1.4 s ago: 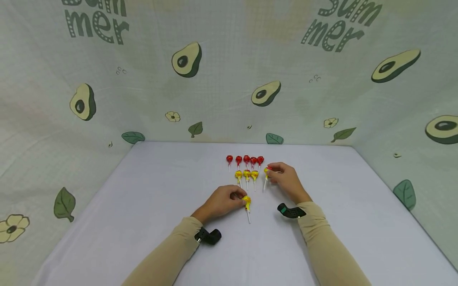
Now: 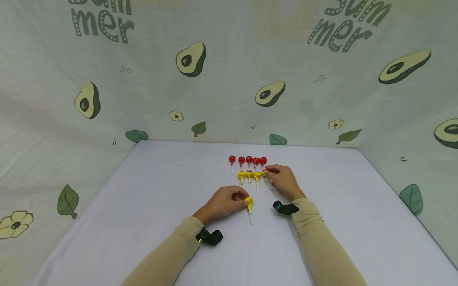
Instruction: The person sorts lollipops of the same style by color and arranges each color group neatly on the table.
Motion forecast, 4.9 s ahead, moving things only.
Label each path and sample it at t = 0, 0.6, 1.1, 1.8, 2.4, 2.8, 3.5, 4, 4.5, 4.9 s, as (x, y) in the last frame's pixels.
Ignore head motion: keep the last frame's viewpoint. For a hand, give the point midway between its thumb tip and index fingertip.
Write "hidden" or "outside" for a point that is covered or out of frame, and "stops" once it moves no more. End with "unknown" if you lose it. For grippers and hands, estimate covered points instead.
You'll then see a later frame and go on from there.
yellow lollipop: (249, 204) (249, 204) (249, 204) (249, 204) (247, 199) (247, 197) (244, 193) (240, 189) (235, 186) (233, 180)
left hand: (249, 203) (249, 203) (250, 203) (249, 204) (248, 198) (247, 196) (245, 191) (242, 187) (236, 183) (235, 178)
right hand: (267, 171) (268, 174) (268, 174) (271, 172) (274, 174) (276, 179) (275, 186) (275, 187) (277, 189) (278, 190)

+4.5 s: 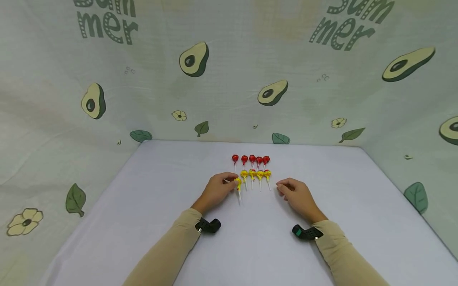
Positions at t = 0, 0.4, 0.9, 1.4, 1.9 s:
left hand: (239, 182) (238, 177) (239, 173) stops

